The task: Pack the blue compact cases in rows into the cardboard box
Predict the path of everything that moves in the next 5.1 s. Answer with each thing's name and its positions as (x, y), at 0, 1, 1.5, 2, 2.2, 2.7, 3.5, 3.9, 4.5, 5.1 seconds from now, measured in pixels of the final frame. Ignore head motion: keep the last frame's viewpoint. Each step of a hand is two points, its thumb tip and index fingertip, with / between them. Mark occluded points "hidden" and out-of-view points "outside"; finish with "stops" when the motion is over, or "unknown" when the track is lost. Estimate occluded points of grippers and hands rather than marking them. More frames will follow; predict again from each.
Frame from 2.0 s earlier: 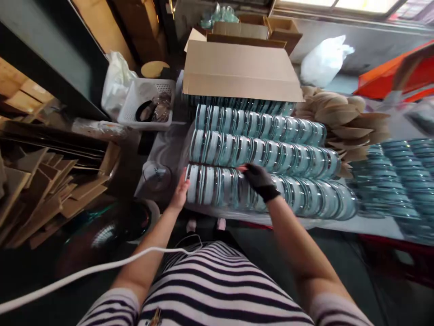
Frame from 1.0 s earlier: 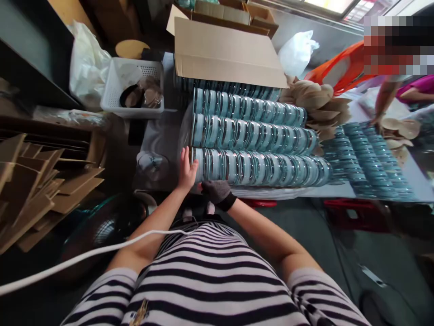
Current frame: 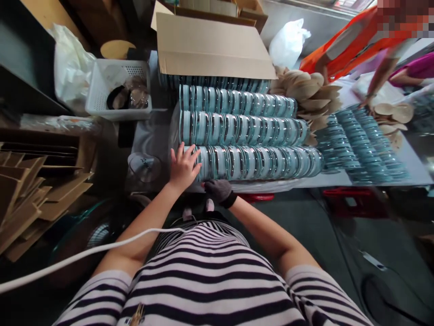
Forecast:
left hand: (203, 162)/(204, 151) (217, 165)/(217, 149) (228, 166)/(226, 149) (235, 164)/(235, 148) (243, 165)/(242, 149) (240, 166)/(240, 151) (256, 170)/(257, 154) (257, 170)/(257, 152) (254, 170)/(252, 153) (256, 171)/(256, 153)
right hand: (207, 181)/(206, 180) (222, 178)/(220, 177) (230, 148)/(227, 149) (236, 168)/(234, 166) (244, 147)/(241, 142) (246, 153)/(242, 151) (258, 146)/(253, 143) (255, 148)/(252, 148) (253, 145)/(249, 146) (255, 184)/(250, 184)

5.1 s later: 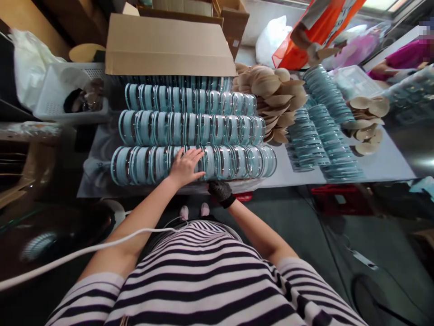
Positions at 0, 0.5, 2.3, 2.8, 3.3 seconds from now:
left hand: (205, 172)/(205, 153) (219, 170)/(218, 153) (244, 171)/(249, 154) (243, 173)/(249, 156) (253, 171)/(259, 155)
right hand: (210, 186)/(209, 185) (219, 144)/(218, 144) (249, 149)/(246, 142) (254, 161)/(250, 160) (262, 151)/(260, 146)

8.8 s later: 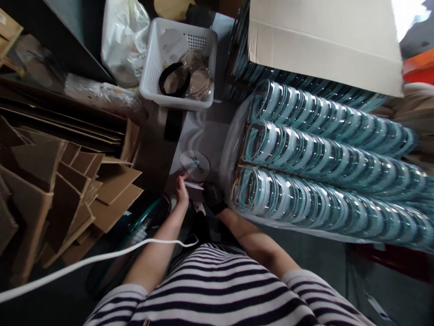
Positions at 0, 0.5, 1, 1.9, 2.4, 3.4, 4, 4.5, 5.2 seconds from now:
stack of round white 'beauty' cards: (194, 187) (181, 203) (355, 244) (411, 263) (403, 235) outside outside outside (426, 204)
round white 'beauty' card: hidden hidden hidden hidden hidden outside (396, 231) hidden hidden
left hand: (180, 176)/(189, 177) (177, 204)/(186, 199) (350, 251)/(323, 233) (427, 278)/(395, 258) (423, 254)/(393, 231) outside (431, 214)/(427, 198) outside (428, 215)/(416, 194)
right hand: (204, 192)/(198, 186) (188, 222)/(191, 195) (395, 251)/(358, 234) outside/(407, 259) outside/(411, 226) outside (401, 241)/(386, 237) outside/(405, 240) outside

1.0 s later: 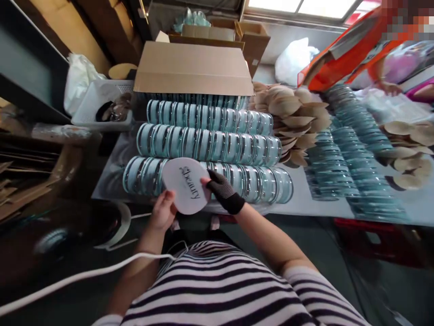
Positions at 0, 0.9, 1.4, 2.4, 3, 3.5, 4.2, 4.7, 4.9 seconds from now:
stack of round white 'beauty' cards: (186, 186) (245, 198) (242, 179) (278, 156) (276, 160) (279, 162) (259, 155) (261, 158) (260, 159)
round white 'beauty' card: hidden hidden hidden (303, 216) (279, 190) hidden hidden hidden hidden
round white 'beauty' card: hidden hidden hidden hidden hidden hidden (293, 207) (272, 191) hidden
left hand: (173, 189)/(175, 186) (243, 203)/(242, 200) (241, 186)/(239, 180) (274, 163)/(272, 151) (272, 164)/(271, 154) (280, 166)/(276, 156) (260, 162)/(255, 151) stops
right hand: (197, 180)/(195, 181) (260, 201)/(254, 200) (268, 185)/(261, 175) (318, 226)/(311, 227) (280, 196)/(278, 198) (289, 190)/(279, 193) (308, 217)/(305, 216) (269, 198)/(267, 197) (266, 198)/(259, 198)

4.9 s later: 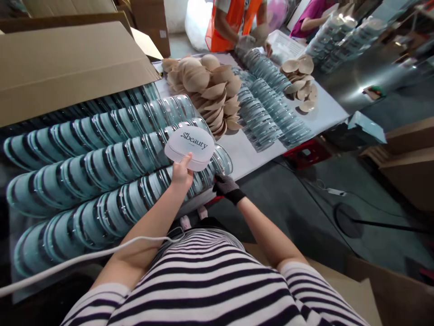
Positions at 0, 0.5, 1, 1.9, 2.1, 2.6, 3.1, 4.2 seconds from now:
stack of round white 'beauty' cards: (190, 147) (174, 151) (172, 147) (174, 149) (174, 150) (160, 157) (153, 155) (140, 176)
round white 'beauty' card: hidden (194, 148) (208, 189) (195, 178) hidden hidden hidden hidden
round white 'beauty' card: hidden hidden hidden hidden hidden (180, 149) (188, 190) hidden
left hand: (191, 153)/(184, 143) (194, 158)/(189, 149) (173, 155)/(163, 146) (178, 155)/(171, 148) (179, 156)/(172, 150) (173, 164)/(168, 158) (155, 162)/(148, 154) (161, 180)/(157, 173)
right hand: (215, 178)/(211, 180) (206, 152)/(207, 139) (215, 193)/(217, 188) (198, 179)/(195, 191) (196, 180)/(201, 188) (194, 159)/(196, 149) (194, 200)/(198, 193) (169, 177)/(170, 160)

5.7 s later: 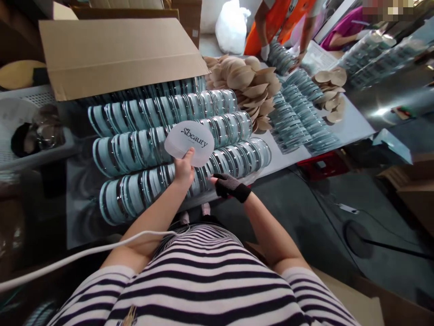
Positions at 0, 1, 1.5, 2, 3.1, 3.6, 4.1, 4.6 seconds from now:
stack of round white 'beauty' cards: (189, 142) (173, 149) (174, 152) (174, 150) (149, 155) (149, 155) (148, 157) (141, 163)
round white 'beauty' card: hidden (214, 192) (201, 187) hidden hidden hidden hidden hidden
round white 'beauty' card: hidden hidden hidden hidden (194, 201) (181, 181) hidden hidden
left hand: (193, 147)/(186, 140) (177, 155)/(171, 148) (176, 156)/(169, 148) (177, 156)/(170, 149) (148, 157)/(142, 150) (147, 158)/(144, 153) (147, 161)/(142, 156) (159, 162)/(155, 157)

